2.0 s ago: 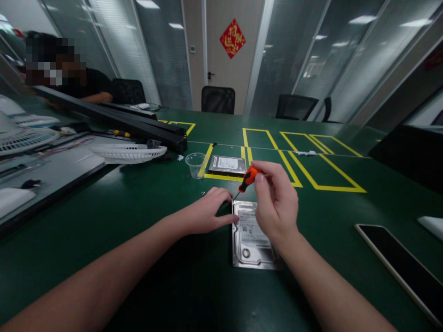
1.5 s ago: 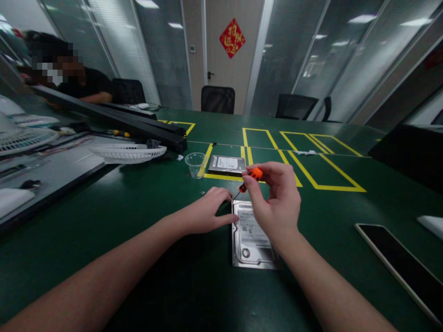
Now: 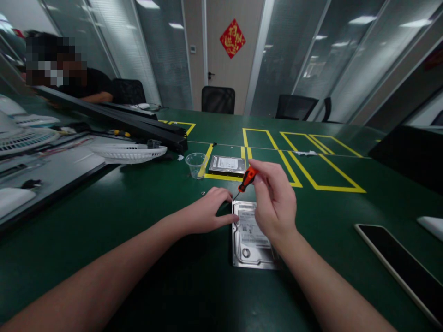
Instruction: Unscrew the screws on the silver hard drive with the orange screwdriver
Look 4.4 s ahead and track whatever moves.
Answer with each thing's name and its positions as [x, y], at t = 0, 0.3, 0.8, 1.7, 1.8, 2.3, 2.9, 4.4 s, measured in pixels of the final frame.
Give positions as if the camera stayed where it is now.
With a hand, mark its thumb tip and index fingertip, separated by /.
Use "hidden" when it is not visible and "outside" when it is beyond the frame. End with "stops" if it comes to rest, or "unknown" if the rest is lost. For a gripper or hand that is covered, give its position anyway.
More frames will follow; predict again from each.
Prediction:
right hand: [259, 178]/[247, 163] [254, 178]/[250, 166] [254, 178]/[248, 162] [254, 179]/[251, 170] [259, 178]/[251, 169] [248, 179]/[255, 172] [258, 178]/[248, 163] [251, 180]/[252, 171]

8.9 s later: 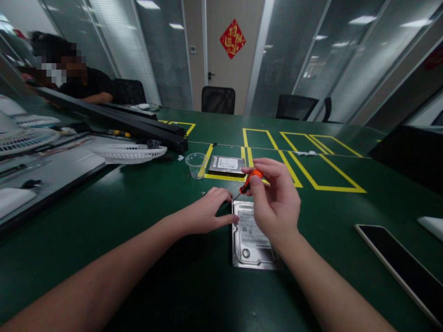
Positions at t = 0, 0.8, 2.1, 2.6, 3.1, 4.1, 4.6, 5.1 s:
orange and black screwdriver: [247, 184] [246, 184] [246, 180] [245, 181] [245, 181] [258, 205] [266, 182] [257, 199]
silver hard drive: [255, 235] [255, 235] [255, 235] [255, 235] [255, 235] [253, 232] [247, 219] [248, 218]
left hand: [238, 221]/[234, 208] [238, 220]/[234, 207] [203, 190]/[202, 191] [206, 192]/[203, 193] [207, 190]/[203, 194] [232, 206]/[231, 213] [228, 194]/[228, 197] [228, 204]/[229, 207]
right hand: [253, 180]/[251, 170] [253, 180]/[248, 169] [248, 181]/[244, 161] [244, 180]/[242, 165] [246, 180]/[243, 164] [251, 208]/[255, 205] [256, 181]/[262, 185] [246, 201]/[252, 197]

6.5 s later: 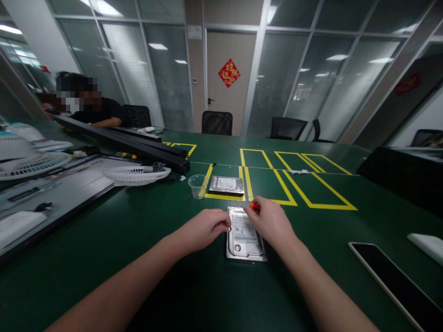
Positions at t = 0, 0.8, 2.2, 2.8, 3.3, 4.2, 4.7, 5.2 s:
orange and black screwdriver: [256, 207] [255, 209] [255, 208] [255, 208] [256, 208] [271, 192] [247, 206] [243, 207]
left hand: [227, 228]/[230, 233] [227, 228]/[231, 232] [228, 230]/[230, 232] [228, 229]/[231, 233] [227, 230]/[230, 234] [227, 220]/[230, 222] stops
right hand: [247, 207]/[252, 210] [246, 207]/[251, 211] [246, 208]/[251, 211] [246, 207]/[251, 210] [247, 206]/[252, 210] [271, 189]/[272, 178] [248, 201]/[249, 191] [244, 203]/[244, 194]

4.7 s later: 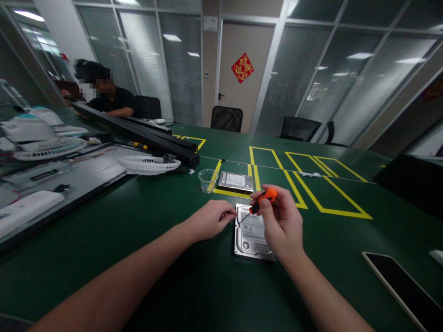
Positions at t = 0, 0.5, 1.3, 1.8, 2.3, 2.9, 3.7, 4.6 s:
left hand: [232, 216]/[236, 219] [233, 217]/[237, 220] [234, 219]/[238, 221] [234, 219]/[238, 222] [235, 220]/[238, 222] [236, 221]/[239, 223] [236, 221]/[240, 219] [241, 252]/[246, 212]
right hand: [261, 199]/[261, 189] [256, 200]/[256, 191] [257, 201]/[255, 185] [253, 202]/[256, 180] [249, 203]/[255, 183] [252, 203]/[258, 179] stops

